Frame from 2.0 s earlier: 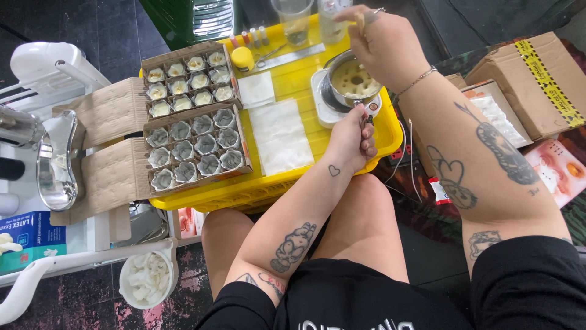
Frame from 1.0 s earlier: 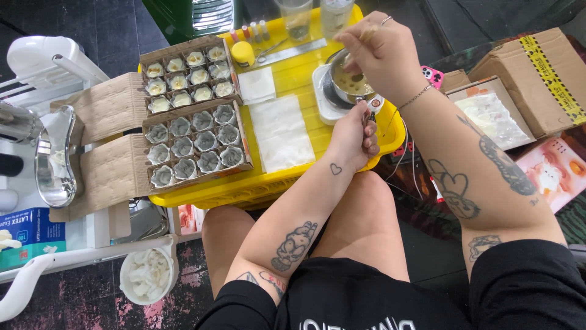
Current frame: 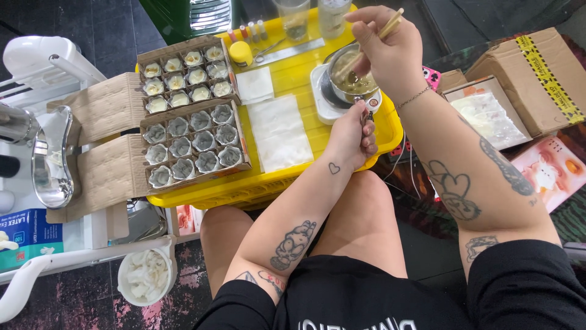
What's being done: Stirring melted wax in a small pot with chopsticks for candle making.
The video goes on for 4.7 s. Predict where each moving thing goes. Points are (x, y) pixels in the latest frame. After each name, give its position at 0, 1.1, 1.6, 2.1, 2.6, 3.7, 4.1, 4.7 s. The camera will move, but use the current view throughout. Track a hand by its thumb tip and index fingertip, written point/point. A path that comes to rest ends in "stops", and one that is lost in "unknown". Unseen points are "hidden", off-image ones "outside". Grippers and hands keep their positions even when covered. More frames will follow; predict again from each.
pair of wooden chopsticks: (374, 44) (364, 51) (391, 34) (375, 60) (360, 56) (402, 67) (392, 108) (406, 66)
right hand: (354, 27)/(348, 22) (346, 28)/(345, 34) (386, 15)/(377, 9) (351, 37)/(355, 29) (348, 34)/(344, 35) (401, 50)/(397, 49) (392, 109)/(394, 105) (428, 44)/(420, 51)

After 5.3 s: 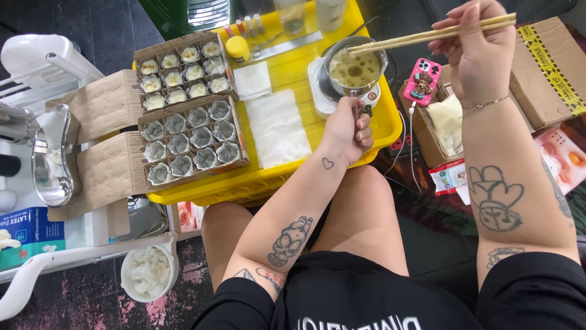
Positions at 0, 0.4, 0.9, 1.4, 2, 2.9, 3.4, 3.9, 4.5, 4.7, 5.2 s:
pair of wooden chopsticks: (430, 36) (437, 51) (468, 39) (464, 24) (474, 42) (451, 61) (446, 40) (403, 75) (387, 45) (374, 41) (386, 42)
right hand: (473, 11)/(457, 23) (462, 36)/(459, 33) (487, 18)/(477, 15) outside/(484, 1) (514, 18)/(503, 25) (490, 27)/(479, 31) (486, 16)/(477, 19) (407, 89)/(399, 84) (386, 48)/(384, 43) (368, 44)/(369, 41) (380, 28)/(378, 26)

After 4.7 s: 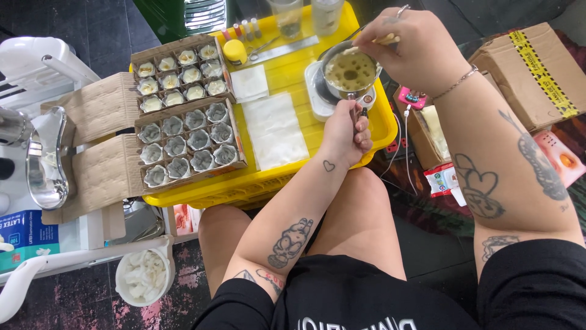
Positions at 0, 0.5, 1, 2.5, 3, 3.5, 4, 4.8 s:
pair of wooden chopsticks: (370, 45) (382, 46) (359, 43) (401, 34) (383, 35) (411, 38) (405, 50) (394, 60)
left hand: (354, 103)/(357, 110) (354, 102)/(357, 109) (356, 103)/(358, 110) (361, 101)/(363, 107) (362, 102)/(363, 106) (359, 100)/(363, 105) (356, 98)/(364, 104) (358, 93)/(367, 99)
right hand: (365, 48)/(366, 45) (376, 33)/(374, 31) (341, 21)/(354, 36) outside/(412, 21) (385, 16)/(381, 27) (431, 21)/(426, 32) (423, 28)/(413, 37) (417, 50)/(417, 42)

